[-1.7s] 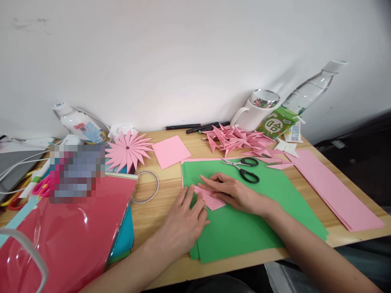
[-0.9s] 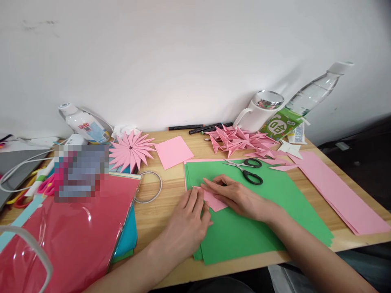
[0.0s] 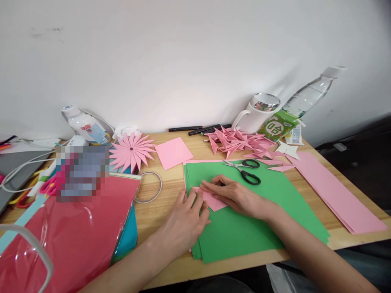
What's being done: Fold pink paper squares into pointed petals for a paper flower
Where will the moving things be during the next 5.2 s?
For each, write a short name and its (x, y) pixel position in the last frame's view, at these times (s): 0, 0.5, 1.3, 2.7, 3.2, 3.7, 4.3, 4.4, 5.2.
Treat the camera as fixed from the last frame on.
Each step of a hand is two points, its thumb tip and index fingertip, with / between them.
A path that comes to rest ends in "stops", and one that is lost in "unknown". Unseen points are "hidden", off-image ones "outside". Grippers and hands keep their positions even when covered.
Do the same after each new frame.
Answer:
folded pink paper piece: (213, 200) (213, 201) (213, 200) (213, 199) (204, 194) (191, 180) (196, 176) (196, 176) (187, 190)
left hand: (211, 219)/(206, 204) (209, 218)/(205, 203) (209, 218)/(206, 204) (205, 217)/(205, 205) (191, 194)/(196, 188) (183, 182)/(180, 190) (189, 188)/(182, 204) (187, 188)/(180, 205) (184, 186)/(181, 184)
right hand: (217, 195)/(200, 182) (216, 195)/(200, 183) (216, 195)/(201, 182) (225, 197)/(216, 190) (205, 199)/(211, 196) (188, 185)/(188, 177) (194, 176)/(195, 162) (194, 175)/(195, 162) (186, 188)/(191, 182)

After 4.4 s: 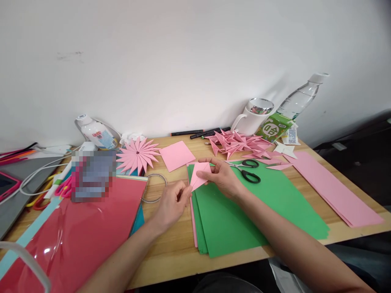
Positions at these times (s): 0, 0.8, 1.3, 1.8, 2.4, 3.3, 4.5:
folded pink paper piece: (200, 175) (192, 187) (192, 188) (191, 188) (190, 187) (190, 187) (183, 182)
left hand: (192, 186)/(186, 202) (189, 184)/(186, 182) (192, 187)/(190, 186) (192, 188)/(188, 189) (191, 186)/(191, 186) (192, 187)/(191, 189) (186, 180)/(184, 182)
right hand: (198, 174)/(198, 162) (191, 186)/(195, 181) (191, 187)/(197, 176) (192, 191)/(193, 179) (193, 189)/(196, 180) (193, 189)/(193, 183) (183, 202)/(191, 195)

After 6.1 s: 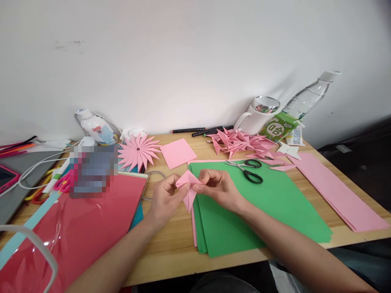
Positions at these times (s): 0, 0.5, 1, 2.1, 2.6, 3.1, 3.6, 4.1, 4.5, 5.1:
folded pink paper piece: (189, 187) (189, 187) (195, 185) (193, 188) (193, 188) (192, 190) (184, 181) (183, 181) (189, 189) (189, 187)
left hand: (191, 185)/(185, 191) (191, 185)/(187, 190) (193, 186)/(194, 187) (194, 187)/(190, 195) (193, 186)/(187, 196) (194, 187)/(186, 195) (185, 177)/(181, 186) (184, 177)/(180, 184) (192, 186)/(182, 194) (188, 183)/(186, 179)
right hand: (193, 188)/(204, 189) (189, 196)/(197, 186) (191, 196)/(198, 185) (188, 201)/(195, 188) (192, 203)/(195, 186) (190, 204)/(194, 188) (189, 209)/(194, 195) (193, 212)/(189, 195) (193, 186)/(198, 182) (193, 184)/(190, 178)

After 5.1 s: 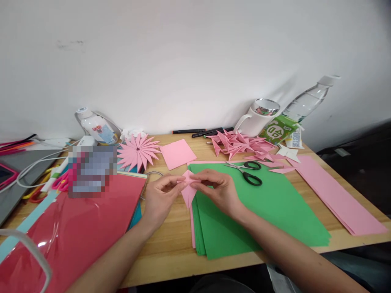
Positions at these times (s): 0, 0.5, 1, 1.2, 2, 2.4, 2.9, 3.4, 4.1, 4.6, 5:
folded pink paper piece: (188, 187) (189, 186) (188, 191) (188, 191) (190, 193) (190, 195) (191, 195) (188, 177) (187, 178) stops
left hand: (188, 183)/(186, 180) (188, 183)/(187, 180) (187, 181)/(188, 186) (189, 183)/(186, 186) (190, 185)/(185, 187) (192, 187)/(188, 187) (192, 186)/(188, 193) (185, 178)/(181, 169) (191, 185)/(190, 182) (191, 185)/(190, 191) (191, 185)/(190, 189)
right hand: (192, 185)/(189, 178) (193, 182)/(187, 177) (192, 183)/(187, 181) (192, 184)/(190, 187) (191, 186)/(191, 185) (193, 187)/(193, 183) (191, 186)/(195, 191) (195, 182)/(193, 179) (191, 184)/(194, 178) (189, 189)/(194, 187) (191, 185)/(195, 187)

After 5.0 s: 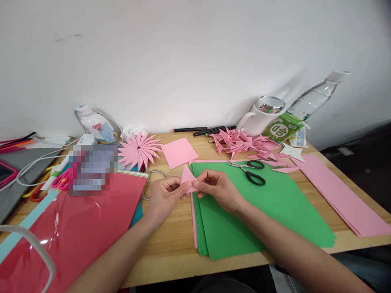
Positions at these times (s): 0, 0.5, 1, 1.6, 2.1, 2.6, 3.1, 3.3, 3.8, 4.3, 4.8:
folded pink paper piece: (189, 180) (188, 180) (185, 178) (182, 186) (183, 187) (183, 190) (190, 191) (191, 190) (190, 190) (196, 195) (191, 194)
left hand: (193, 185)/(192, 189) (191, 183)/(186, 191) (190, 180)/(187, 186) (190, 185)/(189, 183) (189, 186)/(189, 184) (188, 187)/(185, 184) (197, 193)/(189, 185) (197, 188)/(188, 186) (194, 186)/(189, 194) (197, 194)/(193, 200) (195, 190)/(190, 195)
right hand: (193, 185)/(197, 187) (193, 191)/(196, 187) (193, 185)/(194, 183) (192, 185)/(191, 185) (196, 187)/(196, 188) (197, 190)/(198, 190) (193, 185)/(196, 192) (194, 185)/(198, 191) (192, 185)/(197, 192) (196, 188)/(195, 198) (190, 185)/(195, 194)

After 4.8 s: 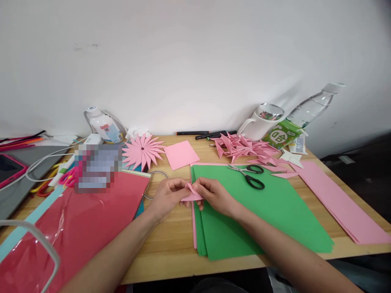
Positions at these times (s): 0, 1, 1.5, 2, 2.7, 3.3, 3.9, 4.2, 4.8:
folded pink paper piece: (192, 194) (195, 180) (195, 181) (195, 185) (194, 186) (199, 179) (198, 181) (196, 188) (193, 188)
left hand: (197, 190)/(192, 195) (195, 190)/(192, 202) (193, 182)/(193, 188) (197, 188)/(193, 191) (199, 186)/(195, 192) (200, 187)/(194, 194) (199, 185)/(197, 189) (197, 185)/(194, 188) (196, 183)/(193, 188)
right hand: (192, 185)/(196, 195) (194, 184)/(198, 185) (195, 184)/(197, 182) (193, 187)/(197, 187) (195, 183)/(198, 185) (197, 183)/(203, 183) (198, 181)/(202, 184) (196, 187)/(199, 189) (194, 191)/(195, 188)

